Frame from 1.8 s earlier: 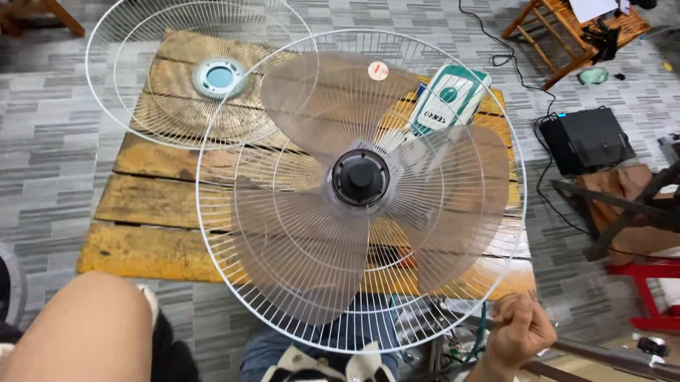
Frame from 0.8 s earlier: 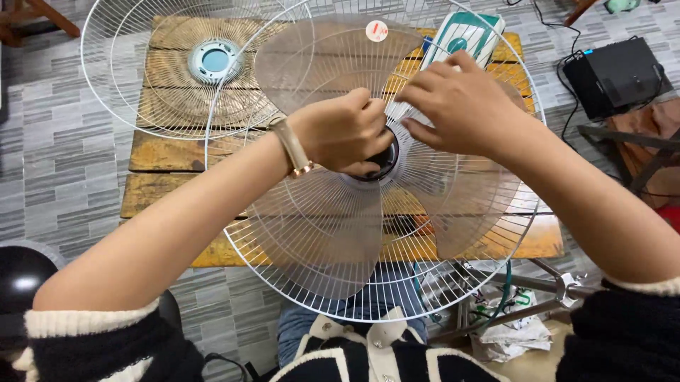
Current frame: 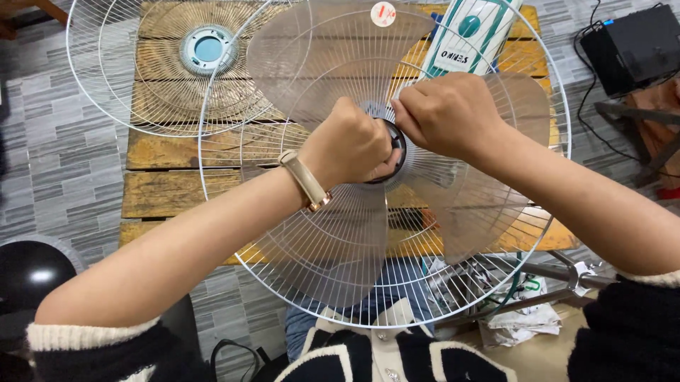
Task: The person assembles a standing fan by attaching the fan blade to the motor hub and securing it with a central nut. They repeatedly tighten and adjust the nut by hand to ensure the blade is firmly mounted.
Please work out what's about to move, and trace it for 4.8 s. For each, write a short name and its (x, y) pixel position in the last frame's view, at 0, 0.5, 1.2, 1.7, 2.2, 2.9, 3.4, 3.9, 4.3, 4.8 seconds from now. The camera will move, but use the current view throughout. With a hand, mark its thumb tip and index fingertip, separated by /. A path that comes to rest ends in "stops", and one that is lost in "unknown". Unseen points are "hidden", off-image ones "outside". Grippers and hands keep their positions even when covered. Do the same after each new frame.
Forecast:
left hand: (391, 159)/(369, 148) (393, 144)/(364, 151) (375, 219)/(322, 174) (396, 228)/(333, 142) (398, 217)/(338, 133) (397, 215)/(338, 142) stops
right hand: (396, 103)/(420, 113) (397, 97)/(423, 112) (402, 117)/(421, 121) (361, 156)/(396, 135) (356, 146)/(394, 138) (352, 140)/(375, 137) stops

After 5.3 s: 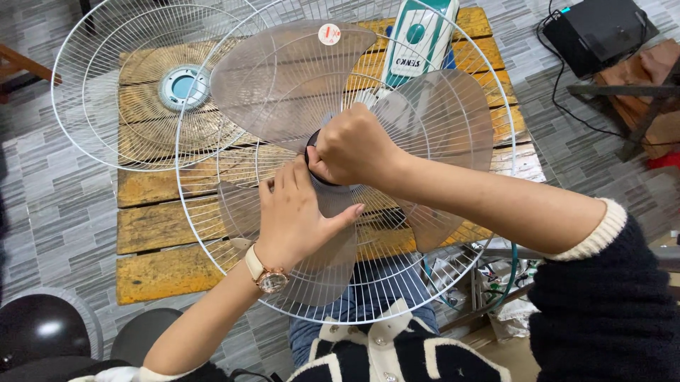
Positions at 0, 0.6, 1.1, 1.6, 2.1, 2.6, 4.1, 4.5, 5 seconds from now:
left hand: (365, 210)/(303, 156) (365, 212)/(303, 156) (364, 213)/(304, 157) (365, 214)/(304, 159) (366, 214)/(304, 159) (365, 212)/(304, 158) (365, 212)/(306, 157) (367, 211)/(306, 158) (300, 219)/(248, 167)

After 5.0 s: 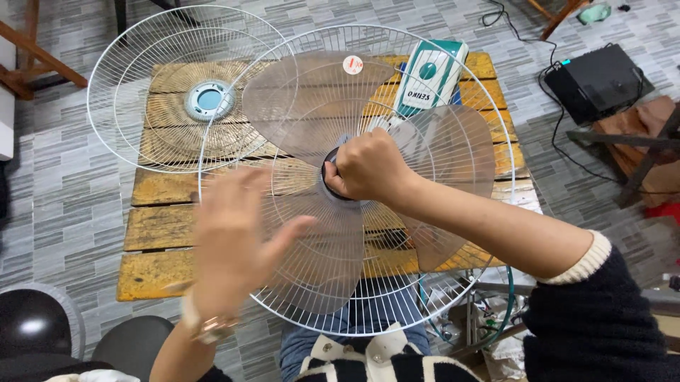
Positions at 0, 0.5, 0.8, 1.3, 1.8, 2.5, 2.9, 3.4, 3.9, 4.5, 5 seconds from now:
left hand: (312, 224)/(269, 173) (169, 256)/(129, 260) (158, 246)/(121, 256) (158, 254)/(123, 257) (269, 230)/(252, 206) (364, 264)/(316, 185) (376, 223)/(324, 166) (363, 224)/(325, 169) (359, 223)/(324, 167) (357, 224)/(324, 165) (353, 230)/(325, 166)
right hand: (332, 168)/(355, 165) (333, 160)/(364, 169) (334, 167)/(358, 157) (337, 163)/(363, 155) (337, 170)/(363, 159) (333, 164)/(361, 159) (332, 164)/(358, 158) (335, 168)/(359, 161) (331, 167)/(354, 157) (331, 162)/(346, 160) (334, 171)/(341, 165)

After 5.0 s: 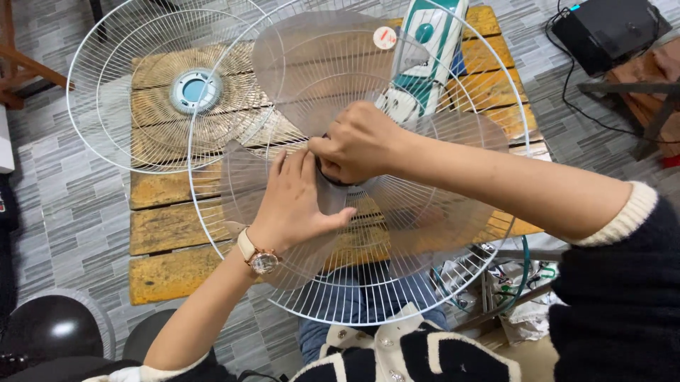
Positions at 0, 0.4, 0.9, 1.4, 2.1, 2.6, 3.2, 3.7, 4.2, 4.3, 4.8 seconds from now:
left hand: (353, 217)/(317, 152) (352, 220)/(319, 154) (349, 219)/(319, 148) (365, 214)/(316, 156) (369, 210)/(313, 160) (365, 217)/(313, 159) (366, 216)/(316, 158) (356, 202)/(307, 156) (364, 172)/(332, 145) (365, 172)/(334, 148) (371, 162)/(335, 159)

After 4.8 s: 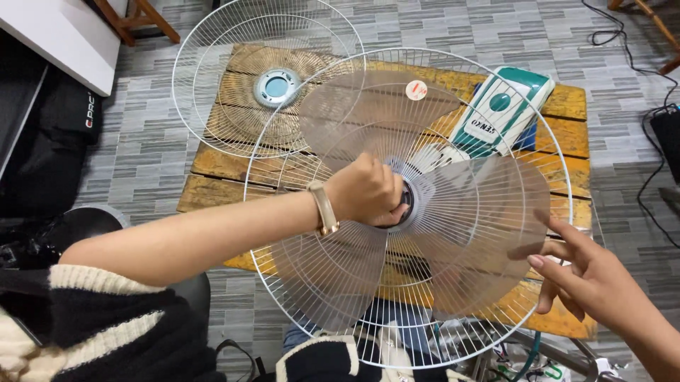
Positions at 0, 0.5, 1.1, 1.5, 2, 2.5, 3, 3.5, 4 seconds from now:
left hand: (408, 209)/(377, 196) (397, 218)/(379, 195) (391, 218)/(374, 194) (317, 209)/(313, 206) (201, 256)/(197, 247) (236, 252)/(225, 241) (237, 278)/(226, 246) (241, 265)/(234, 241) (233, 246)/(229, 244)
right hand: (535, 261)/(534, 208) (526, 248)/(522, 223) (530, 244)/(525, 214) (556, 260)/(565, 226) (628, 342)/(636, 337) (492, 280)/(499, 274) outside outside outside

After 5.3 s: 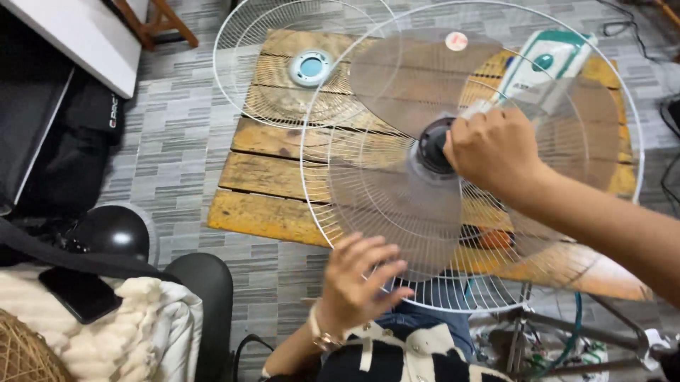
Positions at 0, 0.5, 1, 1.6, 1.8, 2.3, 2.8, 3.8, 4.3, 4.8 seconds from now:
translucent three-wing fan blade: (443, 150) (443, 146) (441, 146) (443, 147) (441, 146) (443, 148) (445, 149) (454, 145) stops
left hand: (404, 281)/(392, 259) (430, 268)/(427, 270) (427, 274)/(428, 272) (439, 274)/(439, 275) (442, 273)/(439, 274) (439, 273)/(439, 273) (441, 274)/(440, 274) (434, 277)/(433, 274) (432, 275)/(429, 274) (412, 283)/(409, 269)
right hand: (446, 133)/(471, 138) (426, 132)/(474, 146) (431, 127)/(473, 144) (429, 128)/(475, 145) (429, 134)/(474, 143) (429, 143)/(476, 146) (427, 144)/(470, 144) (461, 159)/(505, 153) outside/(608, 153) (626, 225)/(612, 204)

